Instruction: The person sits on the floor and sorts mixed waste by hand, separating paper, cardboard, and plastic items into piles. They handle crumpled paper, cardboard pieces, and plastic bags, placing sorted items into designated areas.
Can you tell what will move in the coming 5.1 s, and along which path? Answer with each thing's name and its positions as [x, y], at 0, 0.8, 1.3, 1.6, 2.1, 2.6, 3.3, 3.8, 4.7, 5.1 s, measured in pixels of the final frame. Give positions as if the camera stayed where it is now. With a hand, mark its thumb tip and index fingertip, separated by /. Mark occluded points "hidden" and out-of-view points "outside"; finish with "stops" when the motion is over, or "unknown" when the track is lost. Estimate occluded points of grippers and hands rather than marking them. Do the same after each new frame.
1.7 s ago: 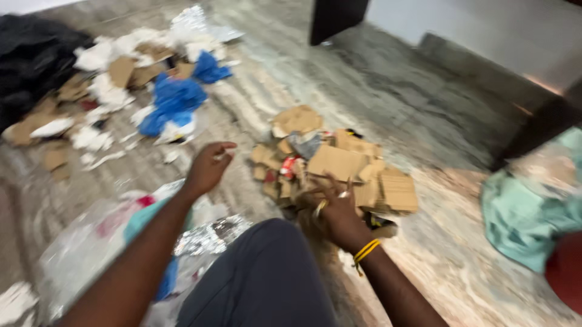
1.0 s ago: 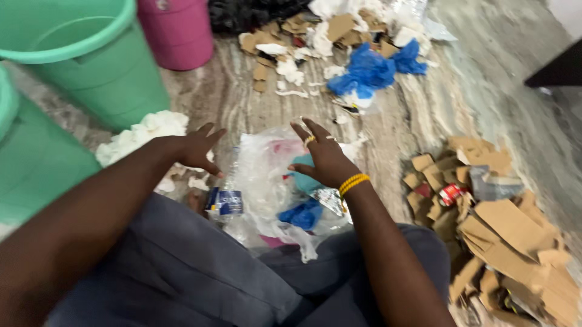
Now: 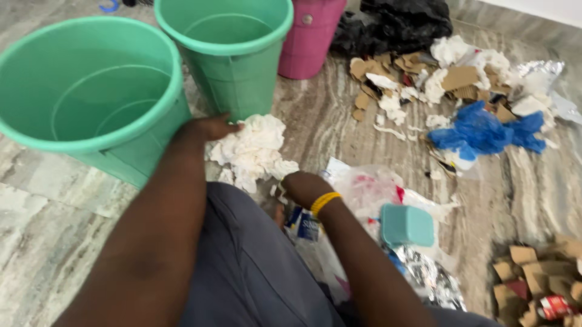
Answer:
small brown cardboard scraps: [361, 105] [361, 105] [361, 105] [361, 105] [361, 105] [361, 105] [351, 114] [395, 115] outside outside
heap of crumpled white tissue: [253, 151] [266, 155] [260, 151] [261, 151] [260, 143] stops
left hand: [242, 127]/[232, 113] [248, 119]/[242, 115] [250, 120]/[243, 113] [245, 123]/[218, 116] [273, 151]/[261, 170] [356, 97]/[352, 96] [349, 109]/[341, 104] [384, 109]/[389, 110] outside outside
right hand: [289, 198]/[283, 196] [292, 189]/[297, 158] [283, 174]/[293, 151] [289, 184]/[300, 162] [289, 164]/[297, 153] [363, 151]/[364, 123] [357, 117]/[356, 117] [398, 116]/[397, 111] outside outside

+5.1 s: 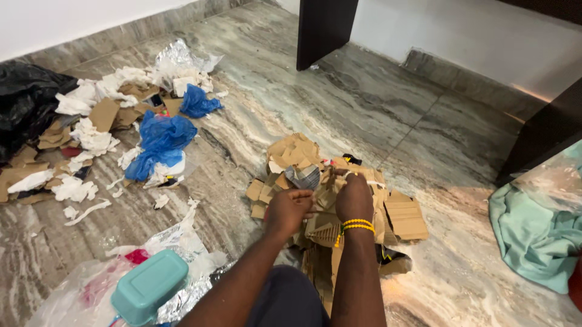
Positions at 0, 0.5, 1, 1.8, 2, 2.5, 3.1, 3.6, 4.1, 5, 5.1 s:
small crumpled white paper piece: [31, 181] [31, 181] [31, 181] [46, 178] [80, 191] [85, 189] [91, 187] stops
squarish brown cardboard piece: hidden hidden hidden hidden hidden hidden [61, 180] [100, 185] [246, 187] [335, 202] [333, 202]
left hand: [313, 199]/[314, 193] [256, 186]/[264, 181] [93, 229]/[93, 235] [17, 196]/outside [33, 195]/[35, 164] [45, 202]/[38, 200] [25, 188]/[13, 167] [79, 177]/[87, 175] [223, 177]/[226, 174] [319, 208]/[319, 208] [316, 205]/[318, 206]
right hand: [347, 188]/[338, 172] [261, 188]/[258, 176] [96, 244]/[106, 235] [72, 191]/[47, 185] [90, 195]/[92, 187] [81, 196]/[64, 186] [72, 178]/[72, 170] [95, 188]/[99, 179] [253, 183]/[257, 169] [353, 198]/[350, 194] [353, 201]/[347, 195]

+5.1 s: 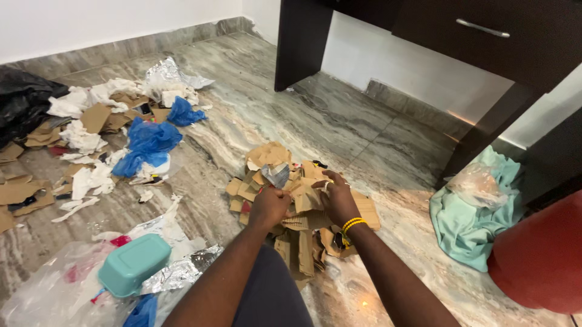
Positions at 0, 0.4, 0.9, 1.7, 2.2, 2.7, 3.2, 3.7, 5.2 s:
torn cardboard piece with black patch: [15, 191] [15, 191] [15, 191] [15, 191] outside outside [93, 159] [260, 159] [289, 185]
left hand: [290, 197]/[292, 199] [252, 181]/[258, 181] [102, 182]/[112, 179] outside [19, 222]/[3, 217] outside [47, 171]/[56, 164] [235, 153]/[235, 154] [276, 193]/[276, 200]
right hand: [321, 194]/[316, 189] [292, 184]/[285, 181] [136, 199]/[131, 193] [58, 217]/[56, 211] [42, 210]/[45, 208] [41, 206]/[29, 200] [122, 171]/[120, 163] [249, 185]/[255, 181] [277, 195]/[302, 192]

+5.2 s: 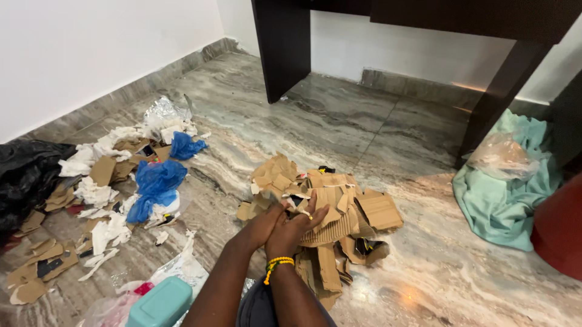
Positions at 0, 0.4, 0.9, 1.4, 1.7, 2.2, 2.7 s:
left hand: [284, 204]/[287, 211] [279, 194]/[287, 195] [211, 226]/[205, 188] [52, 287]/[49, 255] outside/[10, 302] [9, 318]/[7, 292] [23, 308]/[30, 297]
right hand: [285, 207]/[309, 199] [281, 195]/[310, 181] [201, 227]/[200, 186] [84, 276]/[40, 259] [72, 276]/[65, 267] [52, 299]/[45, 283] [55, 295]/[52, 281]

